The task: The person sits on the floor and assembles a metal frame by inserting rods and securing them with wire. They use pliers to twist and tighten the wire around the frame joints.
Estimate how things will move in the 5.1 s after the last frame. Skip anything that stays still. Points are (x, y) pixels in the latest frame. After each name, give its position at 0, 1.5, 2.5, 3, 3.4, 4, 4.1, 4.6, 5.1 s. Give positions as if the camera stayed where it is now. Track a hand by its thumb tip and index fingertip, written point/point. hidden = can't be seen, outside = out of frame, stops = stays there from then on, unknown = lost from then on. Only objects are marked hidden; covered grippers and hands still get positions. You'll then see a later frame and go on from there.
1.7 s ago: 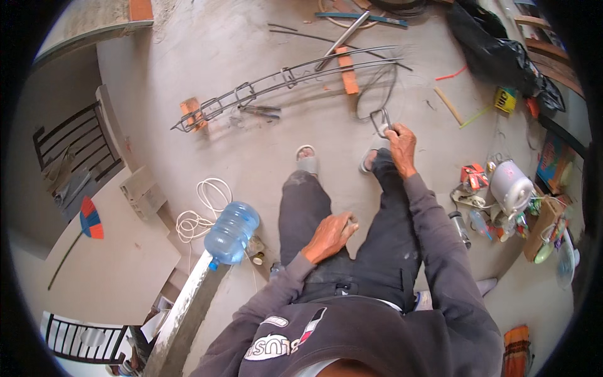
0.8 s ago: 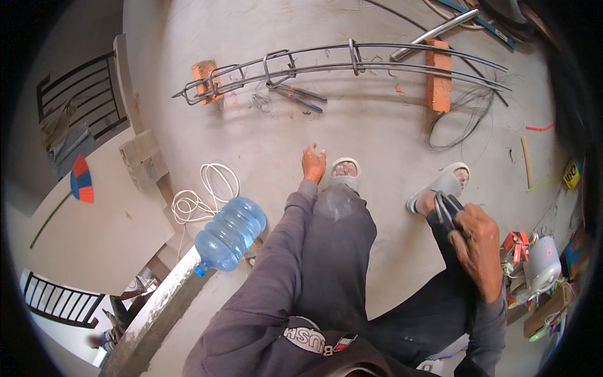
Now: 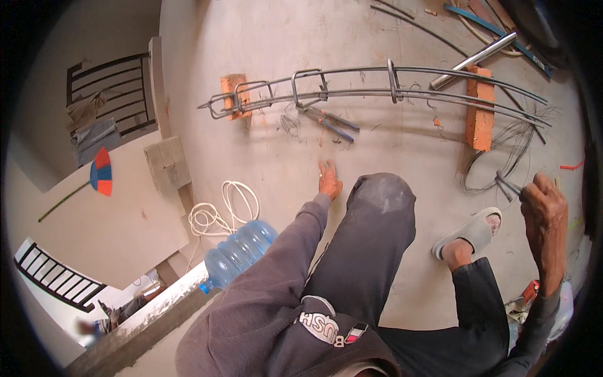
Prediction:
rectangular steel stirrup: (509, 187) (568, 155) (557, 125) (557, 116) (548, 109) (548, 109) (547, 107) (551, 109) (553, 112)
long rebar cage frame: (377, 83) (377, 83) (438, 89) (428, 79) (416, 77) (418, 79) (417, 79) (417, 76) (422, 77)
left hand: (335, 182)/(327, 158) (339, 178)/(331, 156) (482, 115)/(488, 90) (459, 98)/(450, 104) (412, 62)/(427, 71) (415, 59)/(429, 60) stops

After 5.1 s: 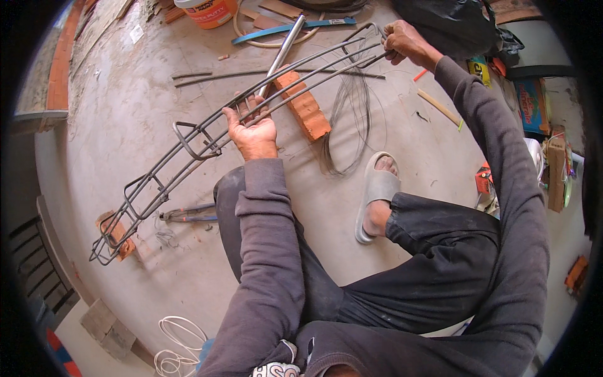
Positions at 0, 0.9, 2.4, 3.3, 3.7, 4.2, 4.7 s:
rectangular steel stirrup: (364, 45) (329, 51) (310, 75) (303, 75) (299, 76) (293, 86) (297, 90)
long rebar cage frame: (231, 123) (227, 119) (213, 136) (236, 117) (233, 117) (229, 124) (227, 132)
orange clay brick: (301, 104) (301, 104) (301, 104) (313, 102) (310, 98) (320, 87) (318, 87)
left hand: (220, 107)/(230, 100) (220, 107)/(228, 97) (231, 105)/(238, 97) (226, 106)/(232, 96) (224, 111)/(230, 99) (224, 116)/(229, 108) (226, 118)/(233, 111)
right hand: (387, 43)/(388, 46) (341, 47)/(343, 49) (321, 73)/(322, 73) (312, 132)/(324, 89) (317, 122)/(320, 85) (322, 116)/(339, 82) (322, 114)/(336, 101)

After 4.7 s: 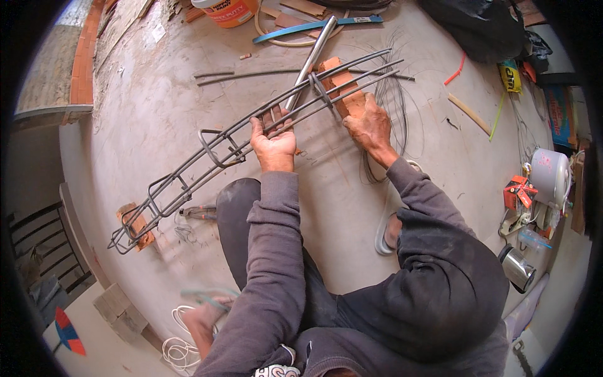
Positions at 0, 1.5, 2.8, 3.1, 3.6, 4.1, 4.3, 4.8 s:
rectangular steel stirrup: (322, 92) (332, 89) (328, 82) (327, 80) (312, 78) (330, 71) stops
long rebar cage frame: (250, 134) (235, 144) (231, 142) (230, 141) (223, 143) (219, 146) (215, 150) (213, 152)
orange clay brick: (344, 90) (346, 107) stops
left hand: (249, 119)/(257, 112) (288, 96)/(291, 94) (283, 92)/(287, 87) (291, 86)/(290, 80) (289, 79)/(295, 74) (306, 72)/(316, 55) (305, 73)/(317, 55) (320, 60)/(317, 51)
right hand: (349, 118)/(363, 104) (368, 76)/(367, 74) (333, 83)/(343, 95) (330, 81)/(344, 93) (320, 75)/(338, 85) (327, 68)/(344, 82) stops

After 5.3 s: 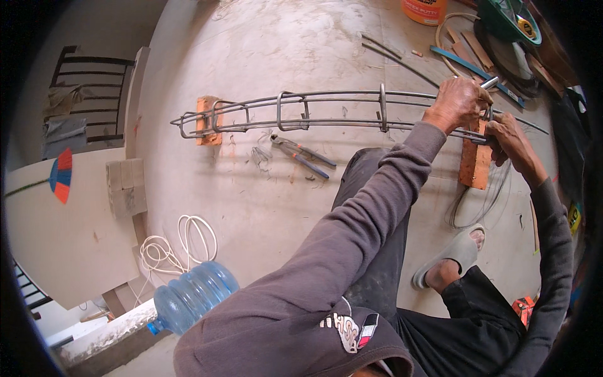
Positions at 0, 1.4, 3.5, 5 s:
rectangular steel stirrup: (488, 121) (476, 119) (474, 126) (474, 126)
long rebar cage frame: (363, 109) (383, 106) (372, 108) (372, 108)
small bundle of tie wires: (261, 156) (261, 156) (261, 156) (310, 144)
left hand: (484, 106)/(488, 101) (475, 98)/(484, 95) (466, 98)/(468, 91) (306, 148)/(309, 143)
right hand: (488, 123)/(493, 137) (460, 213)/(456, 207) (468, 190)/(469, 191) (420, 123)/(403, 107)

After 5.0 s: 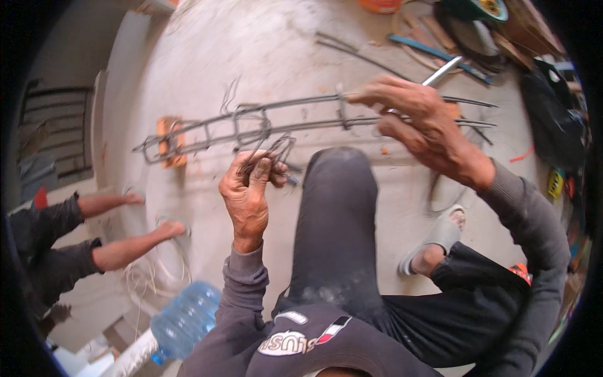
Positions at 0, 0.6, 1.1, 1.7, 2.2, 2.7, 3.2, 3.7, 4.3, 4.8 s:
small bundle of tie wires: (271, 156) (450, 126) (459, 140) (458, 94) (451, 100) (449, 103) (470, 119) hidden hidden hidden
left hand: (267, 161)/(270, 156) (415, 88)/(415, 77) (416, 94)/(418, 88) (452, 72)/(449, 71) (435, 75)/(432, 80) (432, 83)/(428, 83) (443, 113)/(438, 109) (395, 112)/(397, 111) (396, 109)/(396, 106) (396, 106)/(395, 106)
right hand: (382, 120)/(362, 106) (429, 93)/(420, 104) (426, 122)/(420, 133) (461, 96)/(456, 95) (454, 93)/(452, 101) (454, 114)/(450, 122) (469, 109)/(472, 118) (477, 110)/(480, 117) (476, 105)/(478, 113) (474, 114)/(467, 112)

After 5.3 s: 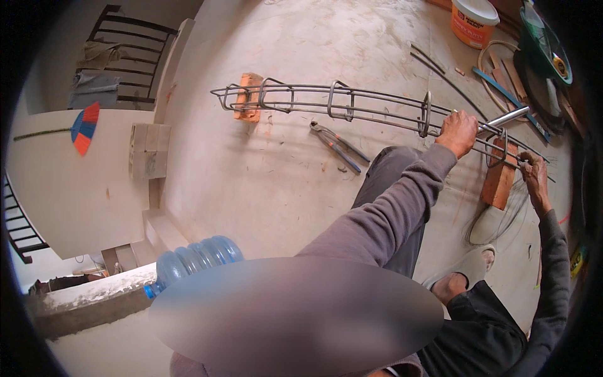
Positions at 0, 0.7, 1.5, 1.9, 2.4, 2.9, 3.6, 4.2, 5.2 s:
left hand: (469, 131)/(468, 131) (471, 132)/(472, 132) (472, 130)/(472, 129) (472, 130)/(471, 128) (466, 133)/(464, 132) (459, 135)/(458, 130) (457, 135)/(454, 130) (454, 137)/(455, 132) (456, 136)/(456, 135)
right hand: (525, 165)/(523, 161) (524, 166)/(523, 168) (524, 162)/(523, 164) (525, 160)/(525, 163) (524, 159)/(526, 161) (522, 162)/(517, 158) (502, 144)/(507, 151) (503, 144)/(506, 147) (501, 151)/(502, 155)

